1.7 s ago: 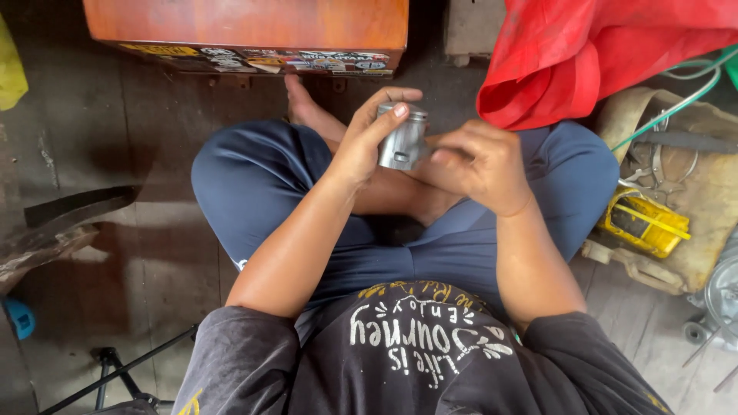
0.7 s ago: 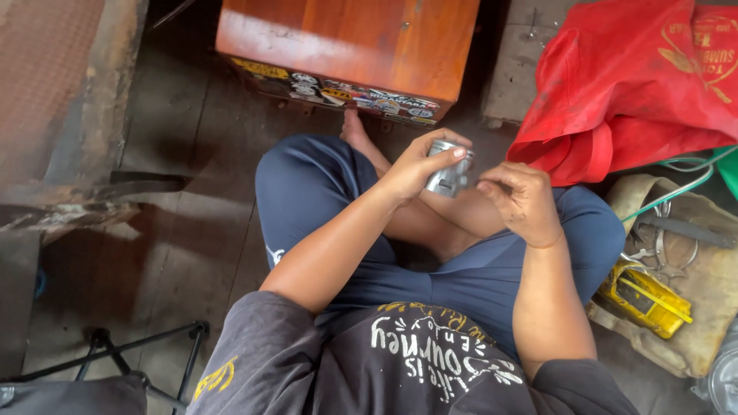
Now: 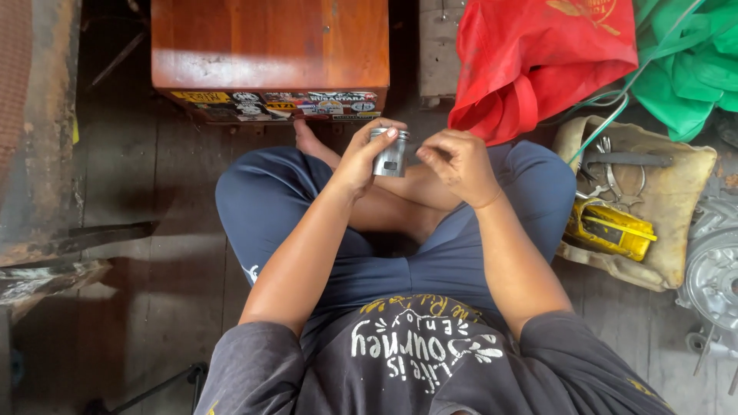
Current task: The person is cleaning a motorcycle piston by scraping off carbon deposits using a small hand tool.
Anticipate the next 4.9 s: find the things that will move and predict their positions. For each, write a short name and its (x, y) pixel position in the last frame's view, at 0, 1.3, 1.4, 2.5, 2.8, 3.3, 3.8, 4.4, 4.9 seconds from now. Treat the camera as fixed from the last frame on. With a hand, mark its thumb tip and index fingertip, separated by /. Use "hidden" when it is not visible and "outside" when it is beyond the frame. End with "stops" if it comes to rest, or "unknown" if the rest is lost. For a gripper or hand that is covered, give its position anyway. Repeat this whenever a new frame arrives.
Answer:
small dark scraping brush: (415, 148) (398, 180) (403, 170) (400, 173) (398, 173) (400, 167) (400, 167) (407, 153) (405, 164)
left hand: (397, 133)/(407, 129) (384, 137)/(393, 135) (386, 139)/(395, 137) (391, 139)/(394, 132) (379, 131)/(391, 127) (384, 137)/(399, 131) (385, 138)/(393, 130) (383, 131)/(393, 128) (381, 133)/(394, 128)
right hand: (419, 150)/(422, 156) (399, 181)/(412, 175) (403, 173)/(409, 166) (400, 175)/(404, 168) (395, 179)/(407, 170) (397, 171)/(410, 169) (396, 170)/(409, 169) (411, 150)/(422, 150) (406, 160)/(420, 158)

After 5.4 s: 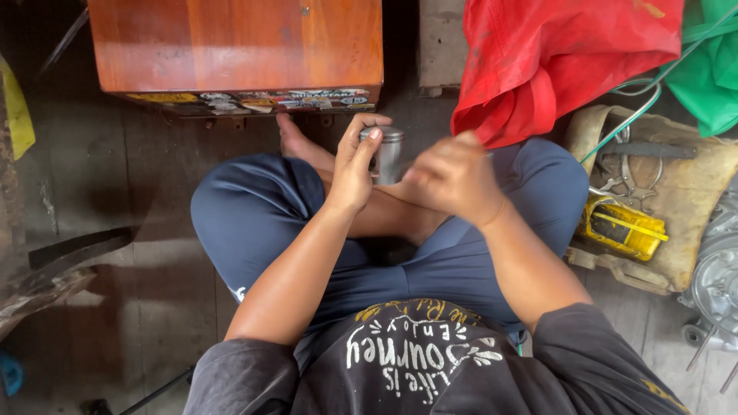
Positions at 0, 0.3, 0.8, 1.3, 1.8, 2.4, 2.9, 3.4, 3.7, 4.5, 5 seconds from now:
silver metal piston: (385, 154) (382, 156) (376, 145) (384, 146) (386, 153) (385, 149) (384, 148) (383, 148) (381, 146) (377, 149) (373, 144)
small dark scraping brush: (397, 175) (392, 179) (397, 174) (395, 178) (398, 174) (404, 158) (402, 163) (403, 165) (404, 156) (400, 175) (403, 170)
left hand: (380, 137)/(394, 127) (372, 131)/(393, 124) (372, 125)/(385, 113) (372, 123)/(391, 114) (374, 127)/(397, 119) (372, 120)/(397, 114) (373, 119)/(394, 115) (391, 124)/(393, 116) (390, 120)/(390, 113) (383, 121)/(385, 111) (403, 136)/(386, 112)
right hand: (409, 175)/(421, 170) (394, 184)/(407, 178) (397, 178)/(412, 173) (393, 183)/(411, 176) (397, 183)/(414, 175) (409, 165)/(423, 160) (405, 164)/(416, 162) (409, 167)/(421, 163) (409, 160)/(421, 161) (405, 178)/(417, 176) (406, 172)/(417, 173)

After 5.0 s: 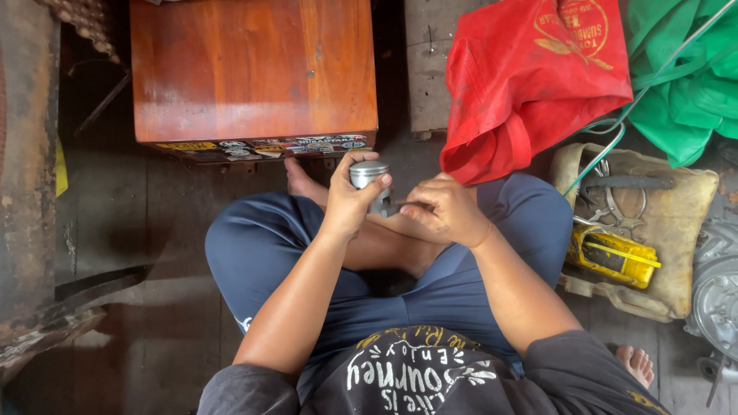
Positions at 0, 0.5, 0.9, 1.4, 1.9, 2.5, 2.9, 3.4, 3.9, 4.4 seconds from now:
small dark scraping brush: (398, 206) (403, 197) (399, 203) (401, 194) (402, 180) (401, 185) (402, 180) (398, 200) (402, 181) (396, 192)
left hand: (397, 178)/(382, 161) (385, 171)/(374, 157) (385, 169)/(376, 155) (376, 162)/(383, 158) (387, 168)/(392, 162) (385, 167)/(388, 160) (386, 167)/(390, 162) (380, 166)/(383, 162) (386, 166)/(393, 164) (375, 164)/(383, 163)
right hand: (400, 207)/(411, 209) (409, 199)/(419, 199) (402, 206)/(411, 206) (402, 197)/(413, 197) (408, 182)/(416, 187) (404, 185)/(414, 189) (405, 183)/(414, 189) (400, 201)/(412, 203) (406, 183)/(415, 188) (399, 193)/(410, 198)

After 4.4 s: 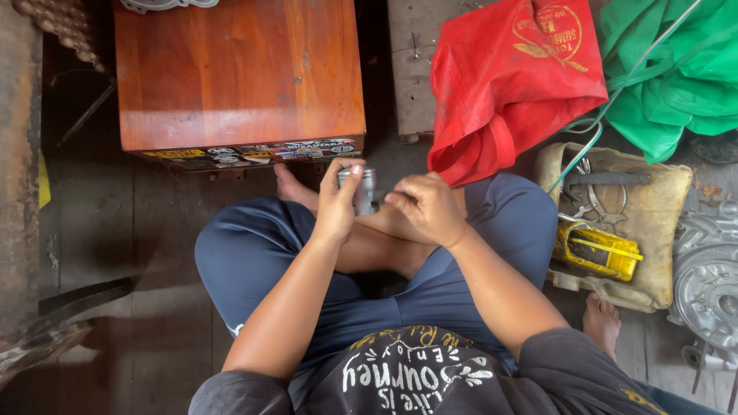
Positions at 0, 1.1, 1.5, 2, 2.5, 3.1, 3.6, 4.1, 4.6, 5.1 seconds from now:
silver metal piston: (361, 190) (366, 193) (364, 192) (369, 194) (366, 191) (367, 192) (372, 196) (375, 200) (370, 194) (376, 201)
small dark scraping brush: (384, 195) (386, 182) (384, 195) (387, 185) (386, 203) (383, 206) (395, 193) (399, 205) (396, 214) (399, 199)
right hand: (386, 196)/(397, 200) (391, 182)/(401, 189) (386, 196)/(396, 200) (389, 183)/(399, 190) (387, 204)/(400, 207) (384, 209)/(398, 210) (397, 188)/(406, 192) (402, 199)/(411, 199) (395, 218)/(408, 215) (400, 201)/(412, 198)

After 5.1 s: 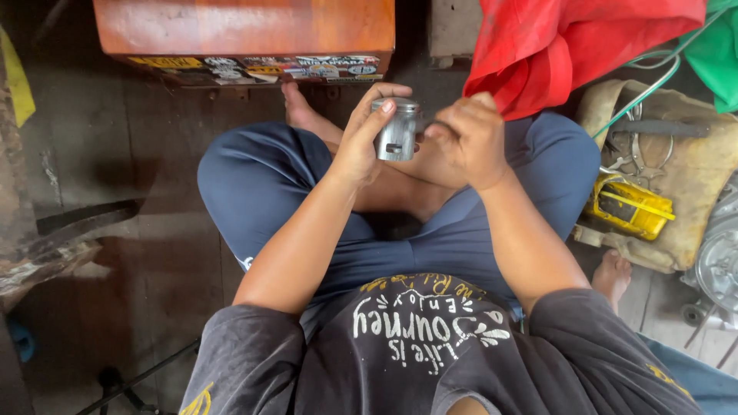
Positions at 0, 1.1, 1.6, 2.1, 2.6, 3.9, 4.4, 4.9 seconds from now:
silver metal piston: (395, 129) (387, 120) (397, 124) (395, 123) (396, 122) (385, 125) (392, 124) (368, 102)
small dark scraping brush: (423, 129) (404, 154) (424, 118) (420, 118) (414, 140) (405, 141) hidden hidden
left hand: (389, 100)/(408, 89) (378, 85)/(394, 86) (405, 93)/(409, 90) (392, 89)/(406, 90) (393, 92)/(405, 79) (383, 96)/(395, 85) (413, 123)/(398, 75) (378, 95)/(364, 63)
right hand: (426, 131)/(438, 129) (403, 160)/(419, 154) (428, 122)/(438, 125) (415, 122)/(433, 125) (414, 143)/(426, 145) (403, 143)/(423, 144) (402, 130)/(419, 128) (701, 234)/(706, 210)

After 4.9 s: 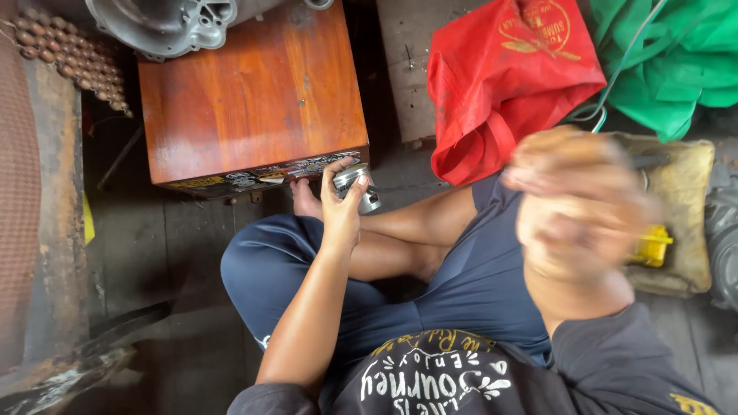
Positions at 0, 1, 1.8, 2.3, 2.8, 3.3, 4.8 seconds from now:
silver metal piston: (357, 188) (362, 189) (358, 180) (355, 148) (353, 156) (360, 154) (364, 157)
small dark scraping brush: hidden hidden (377, 192) (406, 141) (389, 154) (388, 160) (386, 166)
left hand: (364, 181)/(350, 161) (368, 178)/(352, 160) (361, 180)/(355, 147) (341, 128)/(350, 109) (347, 139)/(355, 127) (363, 142)/(364, 128) (369, 142)/(369, 130)
right hand: (549, 226)/(552, 211) (559, 274)/(496, 225) (382, 186)/(378, 177) (420, 142)/(422, 153) (396, 147)/(409, 153) (387, 154)/(409, 154) (379, 162)/(405, 162)

